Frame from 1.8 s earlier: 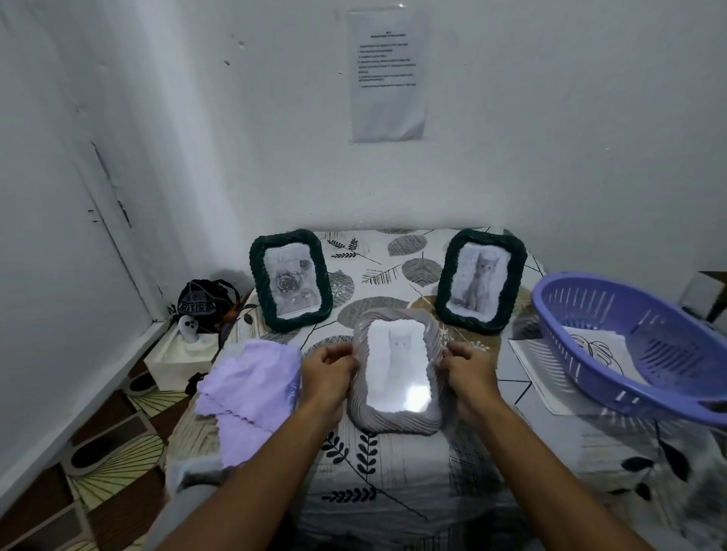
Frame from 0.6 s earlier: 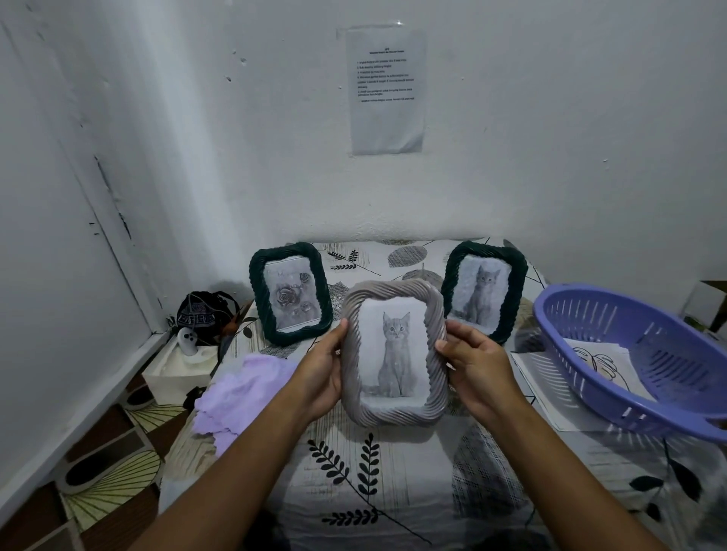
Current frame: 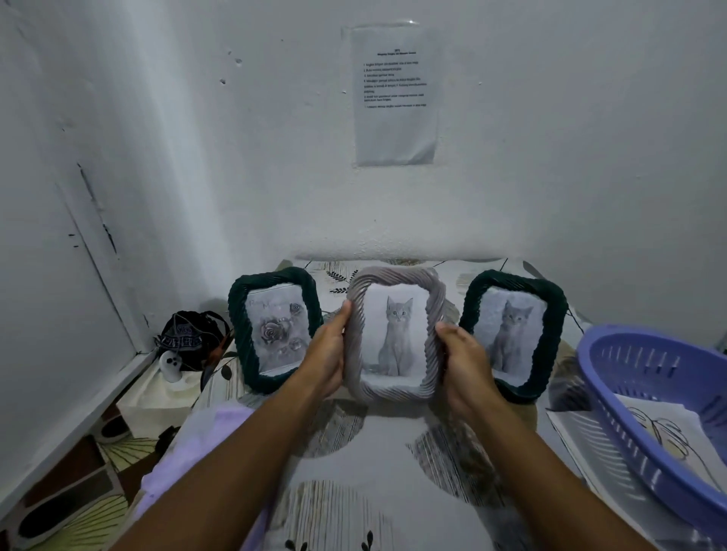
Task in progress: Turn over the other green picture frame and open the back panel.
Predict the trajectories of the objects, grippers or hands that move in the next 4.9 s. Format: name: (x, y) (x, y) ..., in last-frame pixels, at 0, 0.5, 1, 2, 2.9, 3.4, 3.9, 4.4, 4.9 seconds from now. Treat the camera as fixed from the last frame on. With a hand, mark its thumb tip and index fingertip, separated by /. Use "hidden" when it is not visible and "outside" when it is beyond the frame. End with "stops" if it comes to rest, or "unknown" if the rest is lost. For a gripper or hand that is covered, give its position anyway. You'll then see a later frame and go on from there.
gray woven picture frame: (394, 334) (392, 315) stops
green woven picture frame: (511, 335) (511, 335) (511, 335) (511, 335) (509, 334) (464, 352) (395, 442) (417, 419) (417, 447)
cat picture paper: (510, 335) (510, 335) (510, 335) (510, 335) (508, 333) (464, 349) (393, 439) hidden hidden
left hand: (354, 303)/(374, 312) (358, 289)/(374, 299) (359, 289)/(374, 299) (355, 270)/(342, 264) (484, 309)/(498, 321) (410, 364)/(407, 328) (333, 463)/(327, 416) (444, 398)/(412, 396) (362, 410)/(366, 412)
right hand: (434, 326)/(422, 331) (426, 310)/(416, 310) (422, 311)/(417, 307) (422, 281)/(446, 268) (507, 348)/(542, 337) (526, 379)/(522, 344) (456, 485)/(447, 446) (447, 466)/(427, 410) (473, 392)/(474, 369)

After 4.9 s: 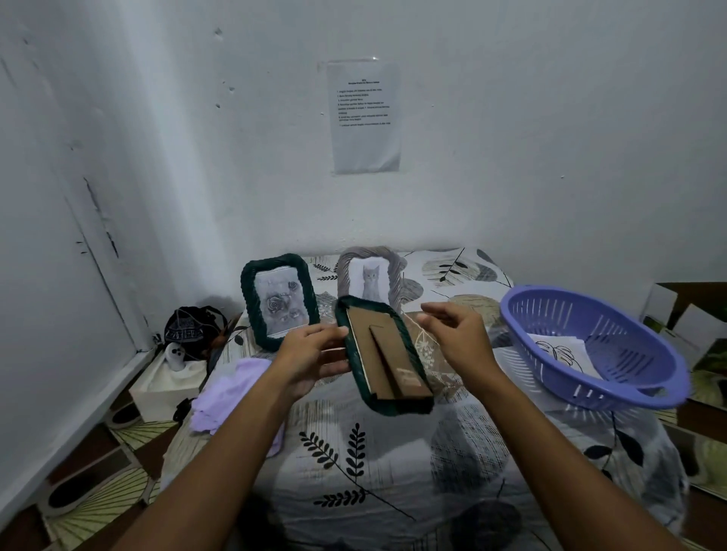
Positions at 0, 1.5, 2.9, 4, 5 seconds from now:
green woven picture frame: (384, 354) (380, 405) (377, 394) stops
brown cardboard back panel: (387, 353) (380, 400) (377, 390) stops
left hand: (347, 333)/(350, 334) (354, 355)/(345, 357) (368, 410)/(336, 372) (349, 427)/(334, 408) (342, 428)/(333, 412)
right hand: (418, 317)/(419, 304) (394, 351)/(403, 359) (399, 412)/(415, 386) (411, 422)/(422, 408) (420, 422)/(422, 406)

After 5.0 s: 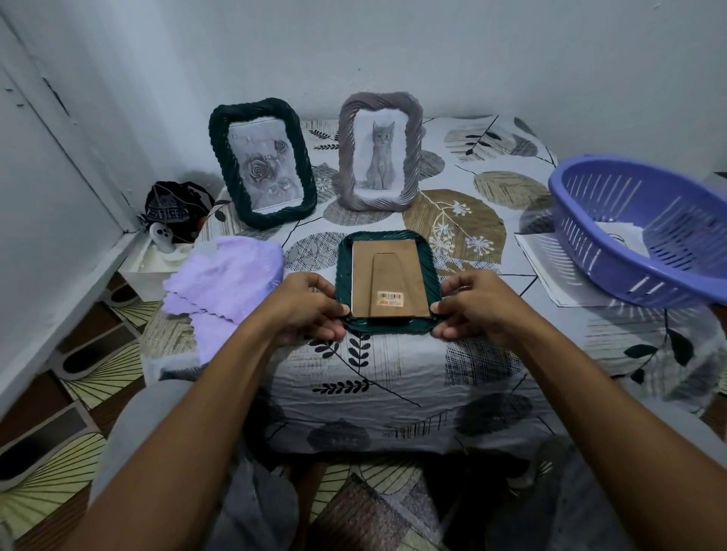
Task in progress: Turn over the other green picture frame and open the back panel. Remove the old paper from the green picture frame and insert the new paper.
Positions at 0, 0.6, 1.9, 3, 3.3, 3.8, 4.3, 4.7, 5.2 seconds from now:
green woven picture frame: (389, 282) (388, 282) (340, 285) stops
brown cardboard back panel: (389, 277) (388, 278) (340, 281) (343, 276) (343, 272) (355, 266) (439, 265) (440, 276) (439, 279)
left hand: (344, 316)/(334, 299) (337, 236)/(340, 246) (298, 220)/(309, 240) (310, 271)/(318, 260) (307, 273)/(318, 260) (316, 262)/(323, 258) (393, 329)/(389, 260) (392, 336)/(387, 272) (391, 336)/(387, 274)
right hand: (435, 312)/(440, 295) (435, 261)/(437, 265) (351, 281)/(357, 265) (367, 264)/(360, 264) (387, 258)/(380, 251) (388, 271)/(381, 253) (473, 270)/(464, 250) (471, 280)/(465, 261) (468, 280)/(462, 266)

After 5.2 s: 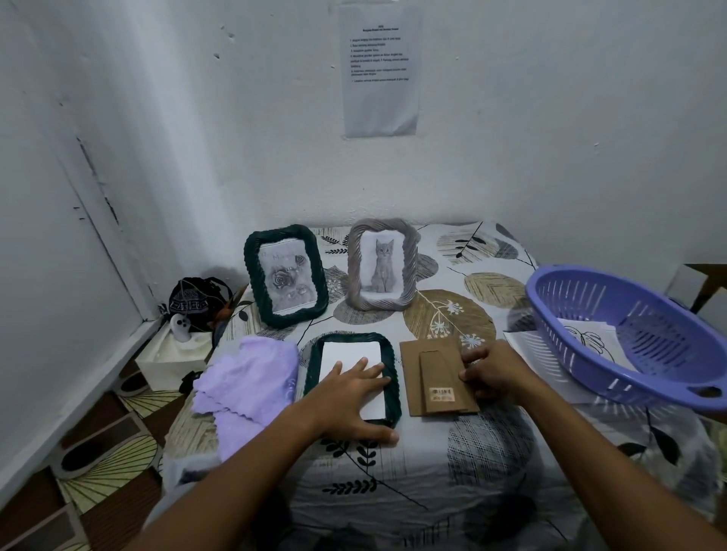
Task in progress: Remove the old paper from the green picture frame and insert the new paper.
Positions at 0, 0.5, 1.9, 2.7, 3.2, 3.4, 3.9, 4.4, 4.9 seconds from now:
cat picture paper: (352, 375) (352, 375) (341, 377) (379, 343) (462, 328) (493, 338) (543, 352) (555, 365) (549, 378)
purple plastic basket: (628, 335) (628, 335) (628, 335) (628, 335) (628, 335) (625, 336) (627, 336) (618, 338) (610, 341)
left hand: (396, 434)/(390, 372) (392, 406)/(383, 351) (346, 408)/(335, 371) (351, 342)/(341, 333) (420, 337)/(421, 322) (454, 341)/(451, 327) (513, 359)/(521, 347) (533, 366)/(531, 353) (564, 320)/(546, 308)
right hand: (463, 378)/(456, 365) (437, 357)/(430, 344) (375, 370)/(380, 371) (408, 346)/(413, 345) (525, 305)/(522, 302) (556, 340)/(557, 322) (569, 336)/(565, 327) (559, 343)/(557, 331) (611, 350)/(629, 339)

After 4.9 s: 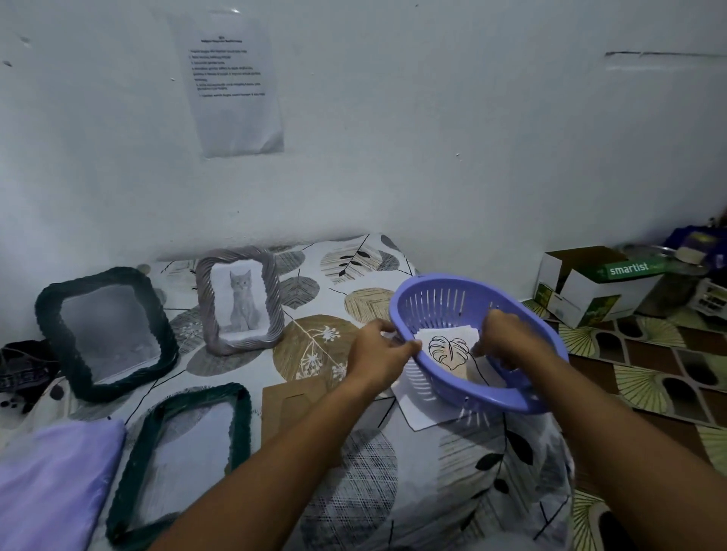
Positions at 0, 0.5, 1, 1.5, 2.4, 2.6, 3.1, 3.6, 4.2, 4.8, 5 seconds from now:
leaf drawing paper: (452, 356) (454, 356) (453, 336) (416, 330) (184, 432) (169, 449) (174, 460) (173, 462) (175, 462) stops
left hand: (418, 337)/(401, 327) (420, 339)/(403, 330) (413, 325)/(409, 318) (401, 282)/(411, 292) (140, 431)/(139, 395) (157, 477)/(172, 424) (158, 498)/(176, 441) (158, 501)/(182, 434) (157, 503)/(180, 423) (155, 505)/(182, 421) (146, 506)/(179, 424)
right hand: (472, 356)/(486, 341) (480, 366)/(493, 349) (473, 332)/(474, 333) (404, 307)/(396, 309) (221, 420)/(214, 405) (206, 434)/(203, 415) (200, 471)/(206, 417) (197, 484)/(212, 420) (202, 493)/(212, 427) (211, 488)/(210, 417) (213, 489)/(210, 416)

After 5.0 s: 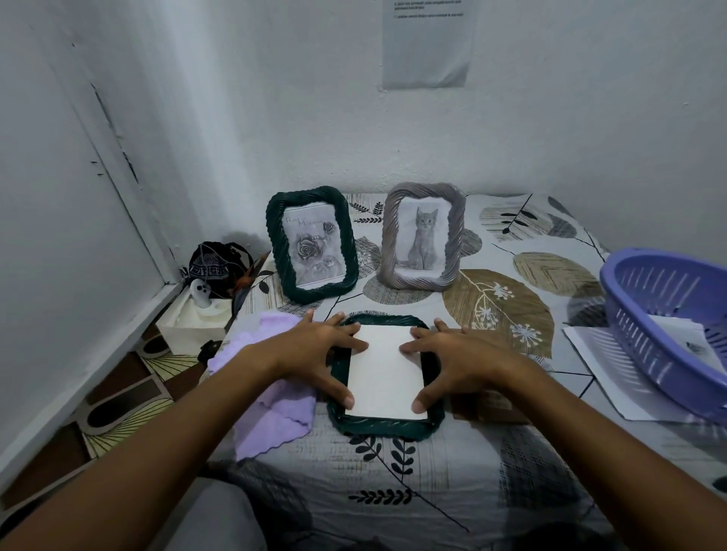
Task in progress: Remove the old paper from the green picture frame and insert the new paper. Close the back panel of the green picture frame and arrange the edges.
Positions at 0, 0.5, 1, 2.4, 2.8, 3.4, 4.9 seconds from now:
brown cardboard back panel: (484, 384) (484, 384) (484, 384) (484, 384) (494, 378) (499, 357) (387, 357)
left hand: (353, 401)/(369, 340) (349, 384)/(363, 348) (352, 386)/(363, 342) (460, 327)/(460, 314) (483, 319)/(483, 321) (471, 306)/(488, 315) (352, 419)/(364, 371)
right hand: (410, 406)/(397, 341) (411, 405)/(397, 340) (410, 407)/(396, 341) (528, 343)/(513, 339) (534, 371)/(522, 360) (533, 368)/(522, 322) (411, 372)/(404, 349)

